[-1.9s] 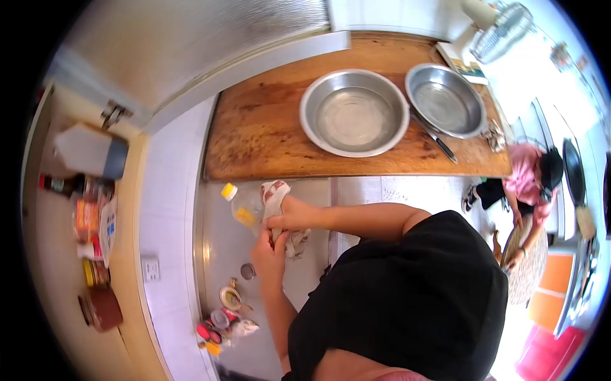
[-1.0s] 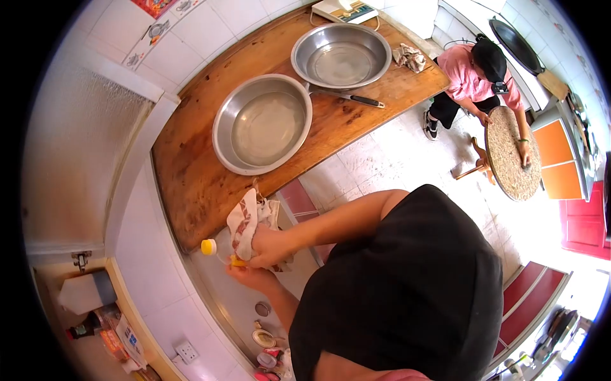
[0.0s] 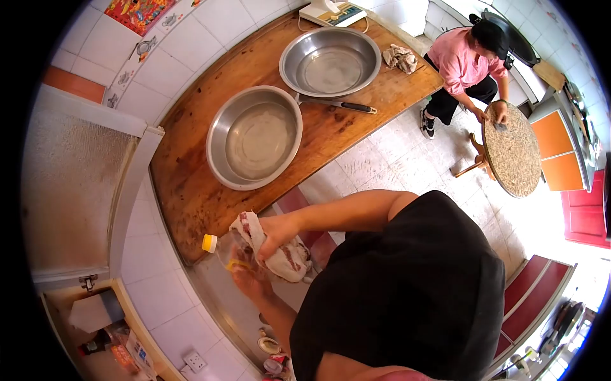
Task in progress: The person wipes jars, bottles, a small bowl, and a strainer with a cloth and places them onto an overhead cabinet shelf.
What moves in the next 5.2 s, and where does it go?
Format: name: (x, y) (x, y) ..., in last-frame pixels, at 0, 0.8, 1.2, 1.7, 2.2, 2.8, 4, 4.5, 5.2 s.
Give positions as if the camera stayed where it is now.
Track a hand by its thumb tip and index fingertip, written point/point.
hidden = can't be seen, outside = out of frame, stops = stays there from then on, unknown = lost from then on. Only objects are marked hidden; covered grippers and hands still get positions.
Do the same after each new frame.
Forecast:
clear oil bottle with yellow cap: (243, 251) (226, 262) (223, 282) (223, 273) (228, 279) (239, 281) (256, 294) (256, 329) outside
white cloth with red-brown pattern: (271, 248) (252, 247) (261, 271) (259, 254) (268, 236) (273, 242) (275, 249) (291, 325) (274, 328)
left hand: (234, 269)/(235, 247) (220, 273)/(218, 267) (213, 306)/(210, 286) (210, 292)/(206, 280) (213, 309)/(199, 287) (218, 288)/(213, 267) (234, 286)/(225, 269) (246, 331)/(229, 323) outside
right hand: (262, 262)/(245, 255) (252, 283)/(237, 261) (243, 271)/(246, 276) (252, 236)/(246, 244) (252, 251)/(247, 237) (262, 266)/(255, 263) (261, 265)/(261, 267) (266, 309)/(264, 307) (282, 337)/(279, 340)

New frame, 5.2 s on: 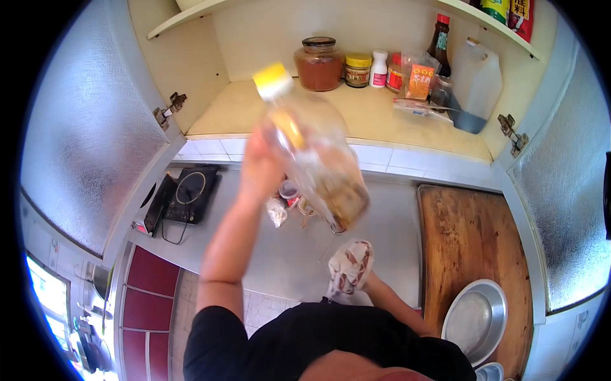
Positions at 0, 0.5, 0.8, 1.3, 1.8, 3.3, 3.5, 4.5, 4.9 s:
clear oil bottle with yellow cap: (315, 152) (262, 55) (272, 51) (278, 57) (278, 54) hidden hidden (297, 72) (297, 72)
white cloth with red-brown pattern: (349, 269) (380, 270) (380, 269) (378, 266) (375, 268) (368, 278) (371, 285) (404, 253) (384, 263)
clear plastic tub with dark label: (288, 190) (288, 190) (288, 190) (288, 190) (288, 190) (288, 190) (290, 189) (360, 255) (374, 260)
left hand: (284, 133)/(293, 120) (244, 38)/(249, 39) (255, 37)/(254, 39) (277, 53)/(268, 50) (279, 57)/(252, 40) (289, 208)/(284, 189) (290, 198)/(294, 177) (363, 264)/(360, 231) (385, 273)/(382, 241)
right hand: (337, 269)/(333, 260) (371, 263)/(369, 258) (378, 258)/(374, 255) (375, 256)/(372, 253) (371, 262)/(368, 256) (370, 277)/(366, 270) (369, 287)/(371, 283) (406, 254)/(406, 251) (387, 256)/(387, 249)

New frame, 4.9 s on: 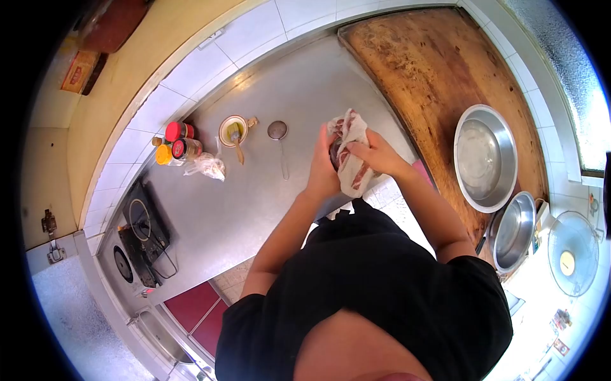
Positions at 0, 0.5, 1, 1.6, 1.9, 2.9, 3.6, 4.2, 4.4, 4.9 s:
white cloth with red-brown pattern: (352, 152) (351, 148) (378, 138) (368, 141) (357, 159) (355, 171) (360, 167) (385, 167) (355, 146) (354, 167)
clear plastic tub with dark label: (338, 152) (336, 153) (334, 154) (343, 170) (330, 147) (327, 149) (316, 142) (348, 165) (327, 158) (330, 179)
left hand: (362, 164)/(333, 127) (363, 174)/(348, 137) (351, 173)/(321, 136) (356, 193)/(339, 147) (350, 161)/(317, 133) (352, 170)/(313, 132) (306, 138)/(326, 130) (345, 154)/(346, 139) (320, 140)/(330, 138) (334, 171)/(321, 143)
right hand: (351, 143)/(345, 132) (349, 137)/(353, 125) (379, 133)/(368, 123) (368, 133)/(359, 122) (354, 163)/(347, 131) (360, 129)/(336, 125) (349, 143)/(356, 111) (353, 131)/(336, 133) (351, 128)/(343, 118) (320, 140)/(310, 140)

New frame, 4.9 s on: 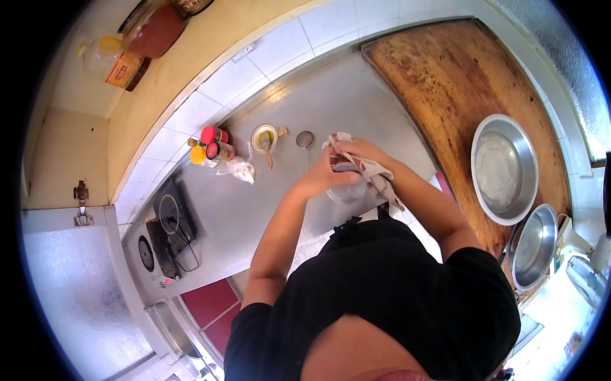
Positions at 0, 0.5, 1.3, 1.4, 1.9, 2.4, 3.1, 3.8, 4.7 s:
white cloth with red-brown pattern: (370, 171) (348, 160) (338, 162) (341, 166) (315, 175) (301, 163) (358, 161) (359, 165) (269, 188)
clear plastic tub with dark label: (347, 181) (329, 169) (340, 180) (338, 186) (312, 188) (295, 182) (98, 111) (110, 98) (113, 101)
left hand: (350, 172)/(340, 148) (330, 167)/(333, 155) (342, 187)/(321, 155) (339, 194)/(319, 161) (301, 191)/(289, 178) (277, 194)/(266, 177) (78, 116)/(88, 115) (99, 88)/(80, 98) (79, 152)/(65, 152)
right hand: (339, 145)/(331, 145) (338, 145)/(331, 143) (318, 149)/(315, 155) (314, 152)/(314, 158) (309, 154)/(302, 166) (289, 138)/(289, 156) (356, 130)/(344, 142) (363, 137)/(352, 145) (252, 165)/(265, 157)

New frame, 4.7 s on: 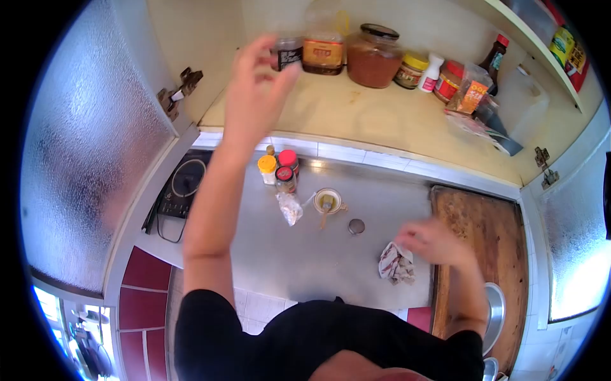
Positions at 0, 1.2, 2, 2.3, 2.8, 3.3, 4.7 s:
white cloth with red-brown pattern: (396, 262) (396, 258) (359, 256) (381, 261) (385, 259) (401, 256) (413, 244)
glass jar with red and black lid: (285, 178) (285, 177) (347, 246) (373, 273) (379, 272) (385, 271) (394, 258)
left hand: (296, 71)/(274, 43) (296, 178)/(274, 171) (362, 254)/(367, 247) (384, 277)/(385, 259) (388, 279)/(384, 259) (390, 282)/(386, 259) (391, 250)/(386, 241)
right hand: (401, 242)/(404, 241) (379, 270)/(397, 254) (362, 258)/(368, 243) (389, 271)/(388, 256) (384, 266)/(391, 254) (406, 260)/(407, 245) (415, 255)/(415, 236)

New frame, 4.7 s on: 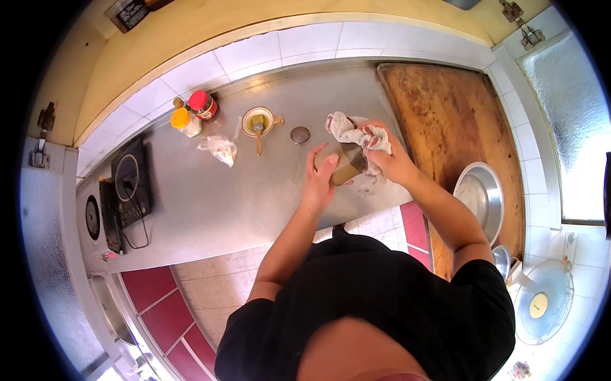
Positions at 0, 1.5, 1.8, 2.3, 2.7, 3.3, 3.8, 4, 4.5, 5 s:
white cloth with red-brown pattern: (361, 139) (365, 146) (369, 142) (384, 142) (367, 131) (372, 149) (350, 169) (342, 168) (334, 184) (304, 230)
glass jar with red and black lid: (346, 163) (330, 143) (337, 151) (349, 163) (349, 157) (344, 182) (333, 181) (325, 181) (316, 198) (286, 195)
left hand: (333, 156)/(328, 145) (342, 172)/(312, 135) (350, 176)/(314, 142) (348, 190)/(334, 149) (322, 163)/(351, 153) (325, 166)/(365, 176) (314, 166)/(340, 169) (320, 177)/(332, 169) (315, 197)/(324, 188) (300, 202)/(267, 185)
right hand: (368, 154)/(360, 128) (365, 145)/(358, 108) (366, 148)/(362, 112) (385, 149)/(371, 116) (380, 151)/(360, 111) (377, 168)/(357, 137) (351, 170)/(338, 164) (343, 173)/(332, 165) (326, 178)/(313, 180) (299, 199)/(284, 191)

